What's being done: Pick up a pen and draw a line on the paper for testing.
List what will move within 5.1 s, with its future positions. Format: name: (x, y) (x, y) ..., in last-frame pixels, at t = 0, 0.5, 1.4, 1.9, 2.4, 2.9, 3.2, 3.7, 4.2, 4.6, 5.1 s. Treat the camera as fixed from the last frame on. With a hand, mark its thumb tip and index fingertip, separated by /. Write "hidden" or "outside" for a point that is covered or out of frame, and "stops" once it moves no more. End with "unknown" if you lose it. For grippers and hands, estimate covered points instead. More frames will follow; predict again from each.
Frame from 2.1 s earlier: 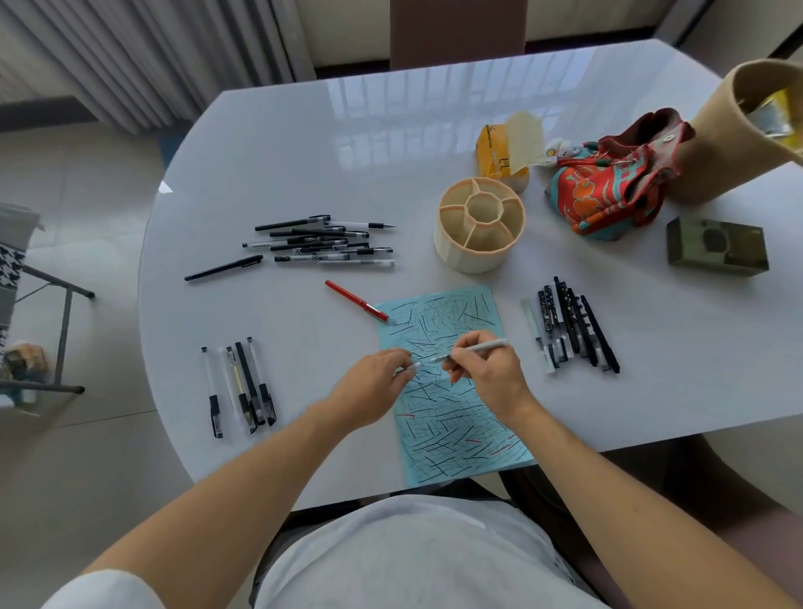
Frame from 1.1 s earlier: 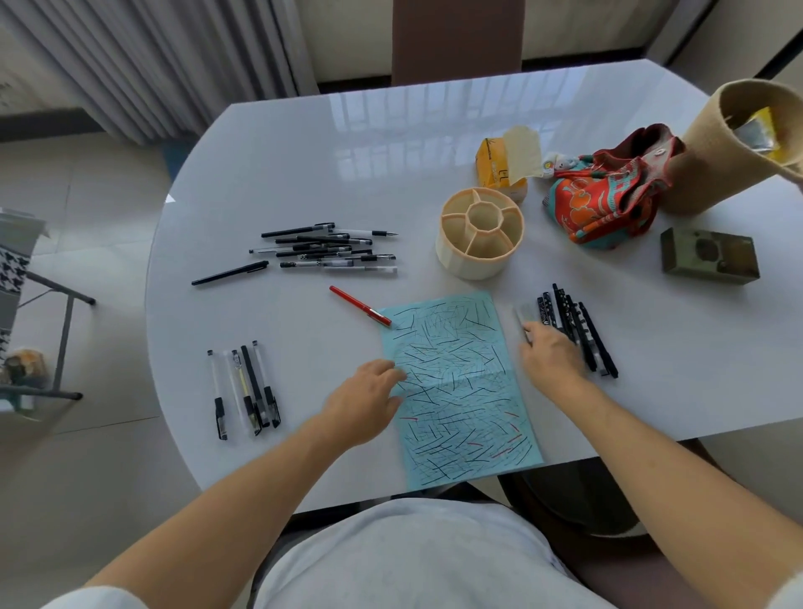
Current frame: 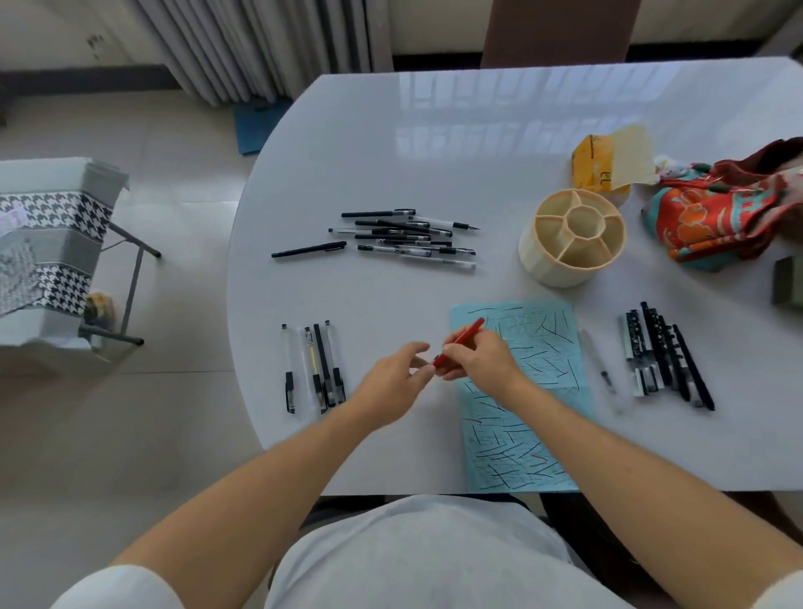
red pen: (459, 343) (536, 331) (503, 313) (525, 356) (525, 358) (591, 357) (597, 357) (607, 357) stops
light gray pen: (439, 261) (439, 261) (439, 261) (439, 261) (439, 261) (439, 261) (439, 261) (428, 263) (460, 319) (494, 358) (518, 320)
left hand: (432, 364)/(431, 348) (441, 374)/(436, 380) (470, 383)/(466, 382) (472, 369)/(471, 370) (492, 370)/(492, 374) (480, 390)/(484, 369) (454, 386)/(468, 369) (402, 385)/(415, 368) (424, 360)/(425, 339) (459, 381)/(455, 398) (469, 381)/(459, 385)
right hand: (446, 347)/(446, 348) (526, 325)/(524, 345) (493, 311)/(487, 310) (519, 353)/(516, 356) (513, 355)/(508, 364) (583, 356)/(586, 350) (593, 346)/(588, 332) (453, 279)/(442, 266) (456, 323)/(454, 321) (485, 357)/(479, 367) (505, 321)/(504, 328)

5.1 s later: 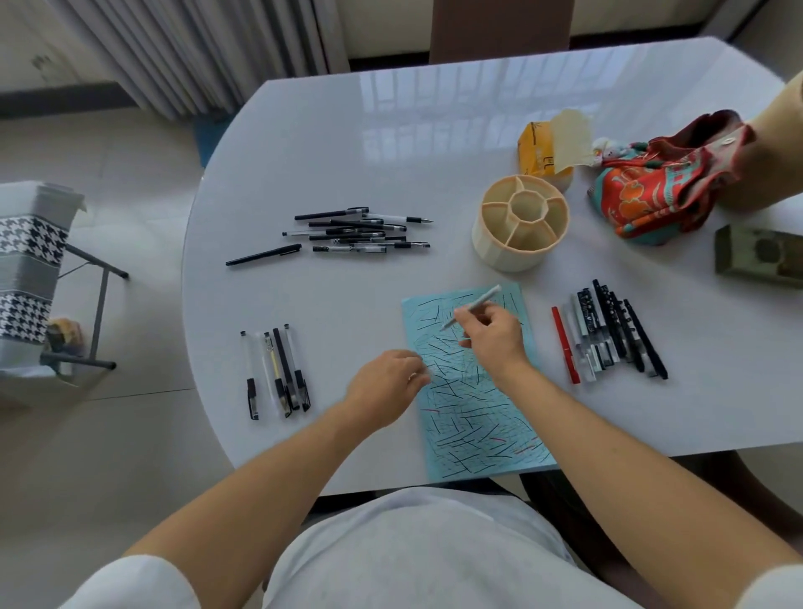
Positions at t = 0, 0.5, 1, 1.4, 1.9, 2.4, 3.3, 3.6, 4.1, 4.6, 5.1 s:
light gray pen: (472, 306) (440, 308) (473, 317) (476, 329) (471, 334) (531, 313) hidden hidden (552, 339) stops
white pen with black cap: (349, 249) (349, 249) (349, 249) (349, 249) (349, 249) (349, 249) (339, 250) (359, 258) (441, 328) (476, 322) (443, 306)
left hand: (428, 371)/(420, 376) (426, 380)/(419, 383) (426, 362)/(420, 370) (430, 358)/(427, 365) (434, 356)/(430, 365) (413, 365)/(415, 346) (360, 365)/(379, 334) (360, 367)/(379, 332) (415, 358)/(415, 363) (425, 356)/(416, 370) (424, 370)/(420, 370)
right hand: (458, 308)/(458, 315) (427, 314)/(426, 316) (459, 326)/(454, 326) (460, 337)/(455, 338) (454, 339)/(452, 344) (529, 331)/(532, 325) (371, 256)/(359, 252) (369, 279)/(368, 274) (430, 340)/(431, 342) (463, 323)/(459, 335) (433, 311)/(431, 317)

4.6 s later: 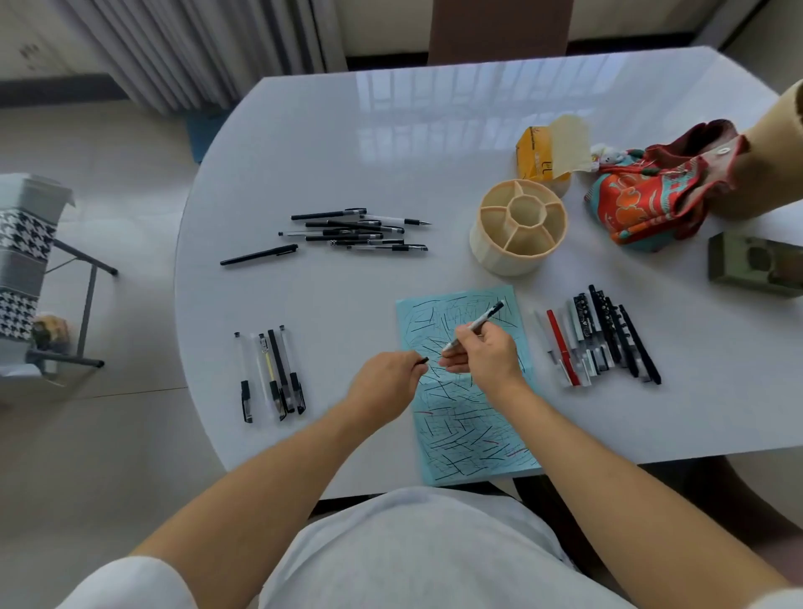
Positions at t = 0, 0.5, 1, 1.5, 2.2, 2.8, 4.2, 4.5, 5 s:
white pen with black cap: (474, 326) (442, 311) (456, 302) (460, 342) (529, 339) (549, 346) stops
clear pen with black grip: (390, 247) (390, 247) (390, 247) (390, 247) (390, 247) (390, 247) (474, 327) (448, 322) (441, 311)
left hand: (422, 360)/(413, 374) (421, 373)/(416, 374) (419, 371)/(417, 370) (432, 360)/(425, 369) (426, 372)/(432, 353) (373, 374)/(384, 354) (408, 365)/(410, 371) (417, 380)/(417, 380) (415, 378)/(415, 378)
right hand: (461, 327)/(456, 339) (431, 314)/(428, 320) (444, 301)/(439, 307) (454, 338)/(450, 345) (521, 332)/(524, 333) (455, 293)/(452, 284) (464, 325)/(460, 337) (437, 325)/(437, 328) (431, 314)/(431, 317)

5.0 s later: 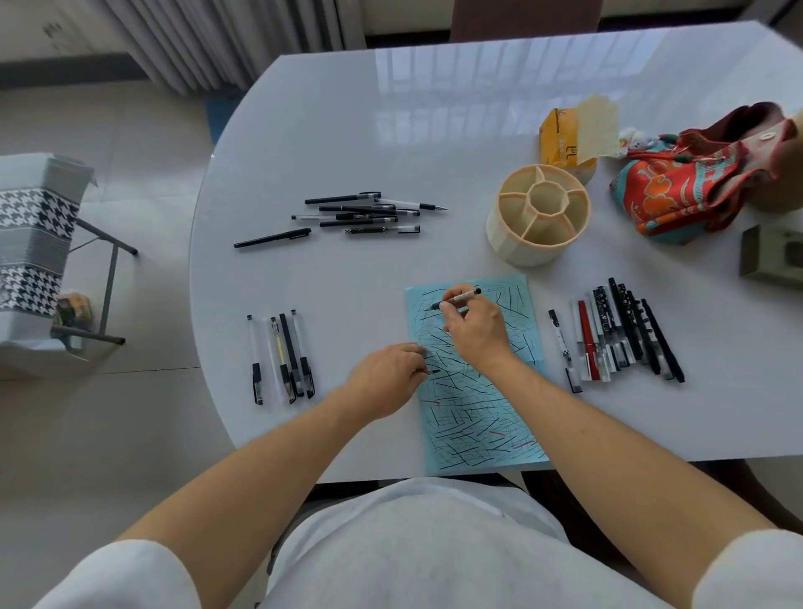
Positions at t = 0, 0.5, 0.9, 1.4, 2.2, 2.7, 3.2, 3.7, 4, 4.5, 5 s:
clear pen with black grip: (454, 300) (479, 330) (479, 331) (541, 326) (553, 333) (561, 338) stops
black pen with silver tip: (383, 230) (383, 230) (383, 230) (383, 230) (378, 230) (435, 283) (461, 341) (486, 302) (466, 312) (490, 312) (471, 337)
left hand: (425, 366)/(425, 367) (429, 356)/(431, 357) (436, 346)/(431, 360) (422, 367)/(428, 346) (368, 358)/(382, 327) (388, 347)/(385, 323) (429, 365)/(416, 378) (431, 367)/(424, 370) (429, 375)/(423, 375) (429, 367)/(421, 371) (429, 362)/(418, 376)
right hand: (443, 302)/(443, 306) (470, 331)/(471, 333) (466, 330)/(464, 335) (547, 340)/(552, 336) (408, 232)/(396, 227) (422, 293)/(421, 295) (449, 342)/(450, 349) (465, 308)/(464, 309) (454, 314)/(446, 323) (477, 317)/(476, 317) (467, 334)/(465, 339)

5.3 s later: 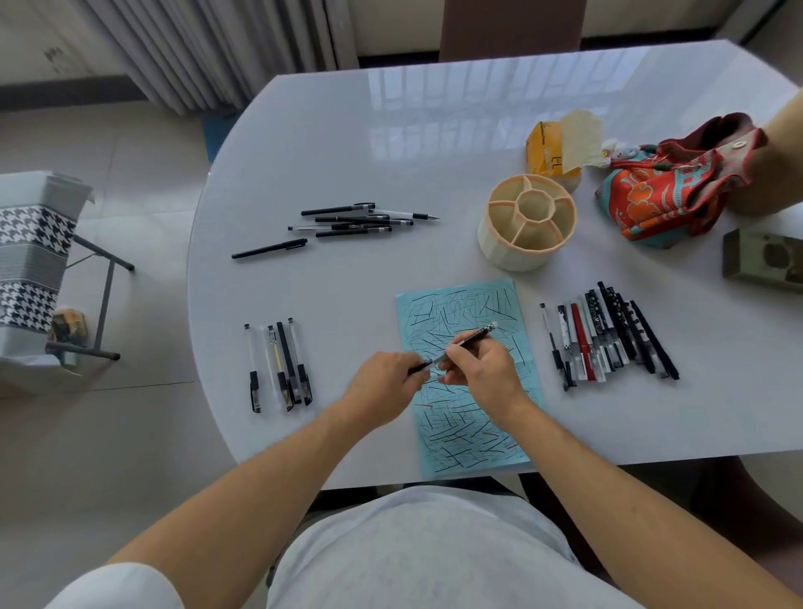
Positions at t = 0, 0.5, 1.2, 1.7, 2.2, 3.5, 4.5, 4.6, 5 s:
black pen with silver tip: (454, 349) (496, 334) hidden hidden (526, 338) stops
black pen with clear cap: (353, 231) (353, 231) (353, 231) (352, 246) (415, 310) (460, 282) (475, 308) (477, 317) (492, 325)
left hand: (424, 369)/(416, 384) (431, 377)/(429, 350) (374, 370)/(382, 339) (358, 365)/(374, 345) (385, 343)/(384, 327) (415, 350)/(412, 354) (417, 350)/(415, 356) (421, 350)/(420, 353) (434, 351)/(429, 360)
right hand: (450, 348)/(447, 353) (493, 331)/(490, 328) (443, 275)/(439, 265) (379, 252)/(369, 243) (409, 311)/(406, 318) (452, 282)/(450, 300) (464, 309)/(462, 316) (464, 319)/(464, 327) (479, 320)/(476, 331)

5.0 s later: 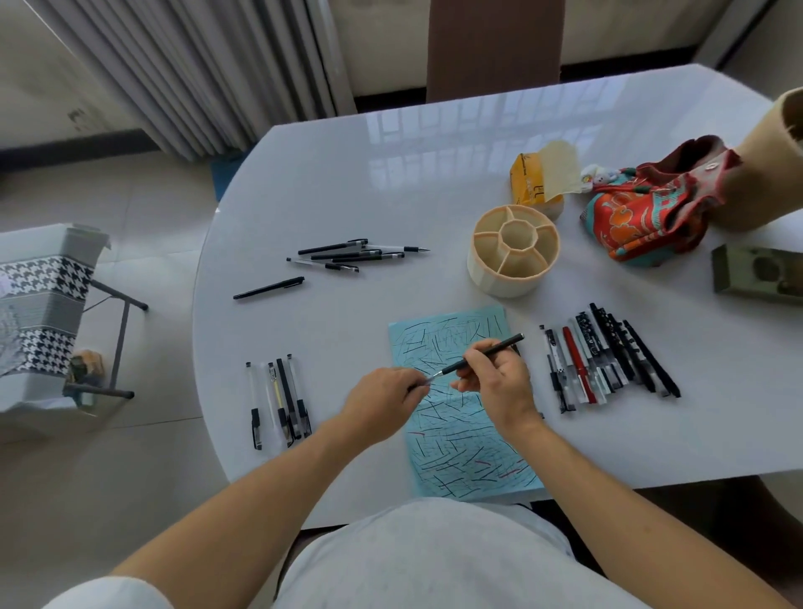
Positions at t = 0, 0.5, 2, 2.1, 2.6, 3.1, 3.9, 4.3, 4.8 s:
black pen with clear cap: (477, 357) (488, 360) hidden hidden (516, 360) (516, 360) (516, 360) hidden hidden
capless clear pen: (395, 249) (395, 249) (404, 244) (420, 242) (470, 351) (472, 331) (521, 365) hidden hidden
blue paper with pen lines: (462, 404) (462, 404) (427, 373) (425, 377) (434, 388) (437, 395) (426, 383) (435, 389) (435, 396)
left hand: (426, 382)/(423, 391) (454, 391)/(449, 400) (370, 398)/(378, 366) (375, 405)/(384, 372) (385, 438)/(393, 399) (394, 442)/(405, 384) (397, 443)/(402, 387) (402, 445)/(405, 384) (384, 426)/(402, 382)
right hand: (468, 350)/(465, 361) (471, 360)/(465, 372) (417, 258)/(416, 252) (419, 264)/(419, 263) (456, 354)/(452, 355) (461, 335)/(457, 338) (518, 377)/(524, 370) (482, 336)/(481, 328) (394, 267)/(385, 262)

